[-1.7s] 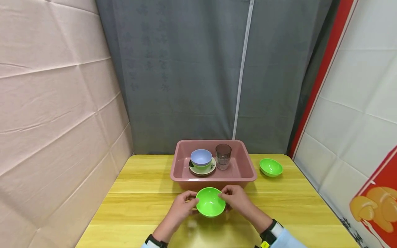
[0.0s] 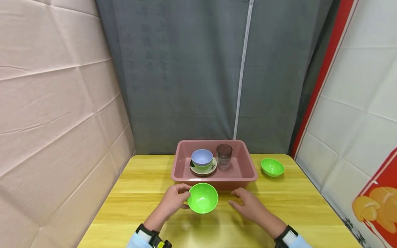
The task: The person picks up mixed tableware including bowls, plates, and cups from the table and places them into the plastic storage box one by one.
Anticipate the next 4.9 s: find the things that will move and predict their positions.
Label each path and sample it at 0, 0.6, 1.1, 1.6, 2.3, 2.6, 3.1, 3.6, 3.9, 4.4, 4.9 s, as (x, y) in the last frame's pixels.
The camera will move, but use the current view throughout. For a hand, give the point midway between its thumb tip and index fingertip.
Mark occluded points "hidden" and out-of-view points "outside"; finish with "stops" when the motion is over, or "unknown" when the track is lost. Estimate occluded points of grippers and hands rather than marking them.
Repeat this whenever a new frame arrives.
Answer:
green plastic bowl: (203, 198) (202, 174) (203, 153) (202, 151) (202, 154) stops
left hand: (193, 194) (191, 169) (191, 152) (192, 152) (191, 156) (191, 156) (190, 159) (190, 159) (193, 157) (189, 153) (179, 179)
right hand: (230, 202) (233, 207) (235, 212) (236, 215) (238, 215) (239, 215) (240, 215) (241, 215) (242, 214) (242, 211) (241, 209)

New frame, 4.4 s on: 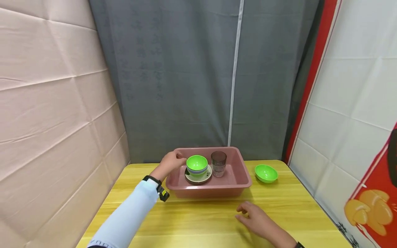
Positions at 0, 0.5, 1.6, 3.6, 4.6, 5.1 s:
green plastic bowl: (266, 174) (266, 174) (266, 174) (267, 175) (274, 179) (262, 185)
left hand: (183, 159) (173, 186) (174, 212) (173, 212) (168, 208) (169, 207)
right hand: (236, 217) (236, 215) (250, 201) (280, 177) (287, 175) (274, 180)

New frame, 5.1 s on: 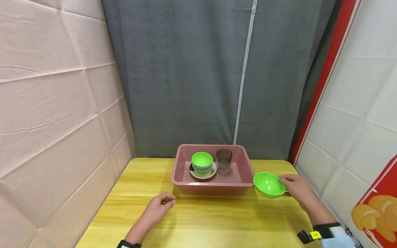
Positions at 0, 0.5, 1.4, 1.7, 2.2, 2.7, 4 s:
green plastic bowl: (269, 185) (244, 192) (219, 203) (214, 205) (212, 205) (211, 204) (206, 184)
left hand: (174, 202) (181, 203) (198, 201) (200, 201) (201, 201) (200, 201) (195, 180)
right hand: (280, 180) (254, 186) (227, 196) (222, 197) (221, 198) (221, 197) (239, 208)

